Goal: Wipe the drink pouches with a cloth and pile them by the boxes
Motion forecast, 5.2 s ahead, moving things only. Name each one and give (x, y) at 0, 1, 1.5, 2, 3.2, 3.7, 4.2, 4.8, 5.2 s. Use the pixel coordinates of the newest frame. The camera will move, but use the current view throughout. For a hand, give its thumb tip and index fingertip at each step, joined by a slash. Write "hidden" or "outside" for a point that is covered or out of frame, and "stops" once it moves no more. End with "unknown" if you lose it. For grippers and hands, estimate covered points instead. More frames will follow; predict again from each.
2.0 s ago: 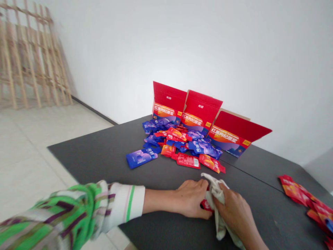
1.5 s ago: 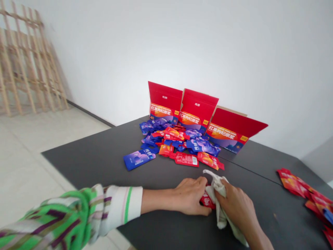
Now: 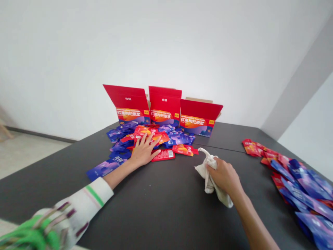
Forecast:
white cloth: (209, 174) hidden hidden (218, 177) (197, 185) (206, 176) (199, 183) (200, 184) (206, 176)
red drink pouch: (154, 141) (158, 158) stops
blue drink pouch: hidden (286, 164) (289, 169) (275, 164) (186, 179) (193, 175) (189, 176) (189, 175) (193, 176)
left hand: (159, 150)/(159, 138) (301, 204)/(310, 186) (299, 205)/(302, 189) (275, 169)/(272, 162) (193, 189)/(194, 173) (194, 189)/(194, 173) stops

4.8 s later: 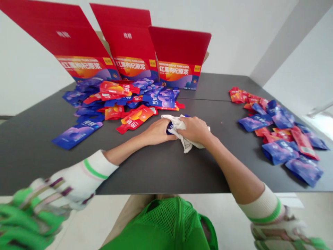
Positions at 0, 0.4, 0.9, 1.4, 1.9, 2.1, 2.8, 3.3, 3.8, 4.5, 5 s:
white cloth: (183, 134) (189, 127) (182, 132) (188, 126) (186, 126) (193, 124) (182, 131) (197, 119) (184, 138) (182, 127) (195, 121)
blue drink pouch: (172, 128) (176, 128) (171, 127) (175, 127) (175, 127) (176, 127) (169, 132) (179, 122) (182, 124) (178, 131) (183, 129)
left hand: (178, 137)/(177, 123) (178, 137)/(177, 123) (178, 137)/(177, 123) (177, 137)/(177, 123) (177, 136)/(176, 122) (175, 130)/(173, 119) (175, 131)/(174, 125) (171, 123)/(171, 122) (173, 136)/(175, 139) (175, 137)/(177, 138) (175, 141)/(178, 142)
right hand: (181, 126)/(184, 121) (184, 124)/(187, 120) (181, 125)/(184, 122) (183, 123)/(186, 119) (184, 122)/(187, 118) (192, 116)/(195, 115) (179, 122)/(183, 118) (196, 113)/(200, 113) (183, 126)/(185, 121) (182, 123)/(184, 119) (189, 117)/(191, 117)

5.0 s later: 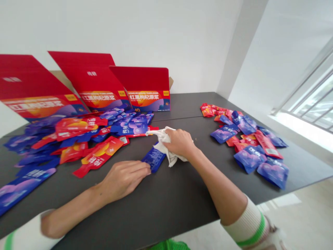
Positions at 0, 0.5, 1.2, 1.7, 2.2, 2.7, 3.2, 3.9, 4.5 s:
white cloth: (168, 146) (153, 163) (161, 151) (156, 164) (155, 167) (173, 149) (171, 151) (169, 152) (163, 157)
blue drink pouch: (155, 158) (149, 166) (154, 160) (150, 162) (150, 164) (87, 121) (104, 138) (100, 143) (97, 148)
left hand: (145, 175)/(150, 175) (146, 174)/(150, 175) (146, 172)/(150, 173) (146, 173)/(150, 173) (146, 173)/(150, 174) (66, 120)/(62, 109) (106, 145)/(107, 132) (189, 125)/(190, 109) (212, 138)/(219, 125)
right hand: (160, 144)/(164, 142) (153, 153)/(157, 147) (154, 152)/(159, 148) (154, 155)/(157, 150) (154, 157)/(155, 151) (171, 141)/(174, 141) (170, 144)/(172, 142) (170, 145)/(172, 140) unknown

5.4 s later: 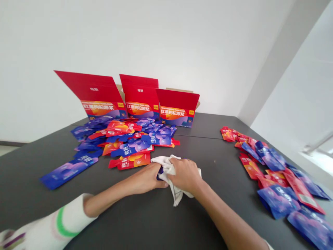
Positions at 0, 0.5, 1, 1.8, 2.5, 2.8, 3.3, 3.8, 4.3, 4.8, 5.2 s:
white cloth: (172, 178) (170, 176) (180, 173) (173, 180) (170, 180) (173, 179) (184, 170) (171, 177) (173, 175) (184, 169) (179, 170)
blue drink pouch: (162, 172) (161, 172) (158, 156) (159, 184) (157, 183) (158, 182) (164, 174) (160, 178) (161, 176) (166, 172) (166, 173)
left hand: (168, 185)/(171, 165) (169, 185)/(172, 163) (157, 153)/(156, 145) (165, 178)/(168, 162) (165, 175)/(173, 167) (166, 175)/(171, 165) (167, 178)/(167, 160) (165, 182)/(164, 171) (166, 181)/(163, 171) (162, 176)/(162, 173) (162, 176)/(161, 176)
right hand: (173, 170)/(175, 163) (169, 170)/(172, 164) (178, 166)/(181, 164) (171, 170)/(172, 165) (173, 172)/(173, 167) (174, 170)/(175, 165) (181, 162)/(183, 160) (172, 171)/(173, 166) (171, 171)/(173, 166) (181, 163)/(183, 161) (175, 170)/(176, 165)

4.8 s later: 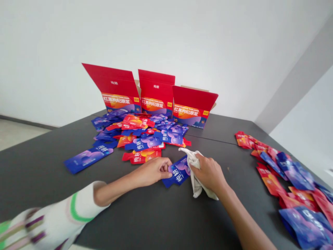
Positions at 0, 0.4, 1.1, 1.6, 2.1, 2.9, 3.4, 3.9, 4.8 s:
white cloth: (196, 172) (190, 172) (181, 188) (189, 179) (207, 161) (197, 171) (188, 179) (188, 181) (182, 180)
blue drink pouch: (177, 172) (177, 174) (178, 172) (179, 173) (185, 164) (186, 171) (181, 175) (180, 175) (174, 171)
left hand: (173, 176)/(172, 173) (173, 176)/(172, 176) (172, 176)/(171, 176) (175, 176)/(172, 176) (170, 165)/(176, 167) (173, 178)/(181, 182) (174, 179)/(181, 182) (175, 180)/(182, 182) (178, 172)/(173, 176)
right hand: (192, 165)/(194, 164) (186, 172)/(187, 167) (181, 179)/(181, 173) (187, 171)/(188, 167) (205, 151)/(207, 154) (192, 168)/(194, 165) (189, 170)/(190, 166) (190, 170)/(190, 166) (185, 169)/(187, 166)

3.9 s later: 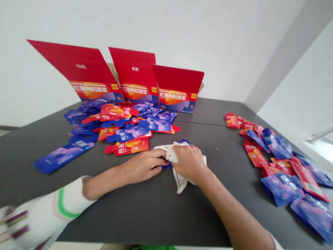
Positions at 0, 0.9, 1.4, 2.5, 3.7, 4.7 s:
blue drink pouch: (169, 160) (162, 158) (166, 157) (167, 158) (162, 158) (170, 158)
left hand: (163, 166)/(171, 167) (165, 158)/(162, 162) stops

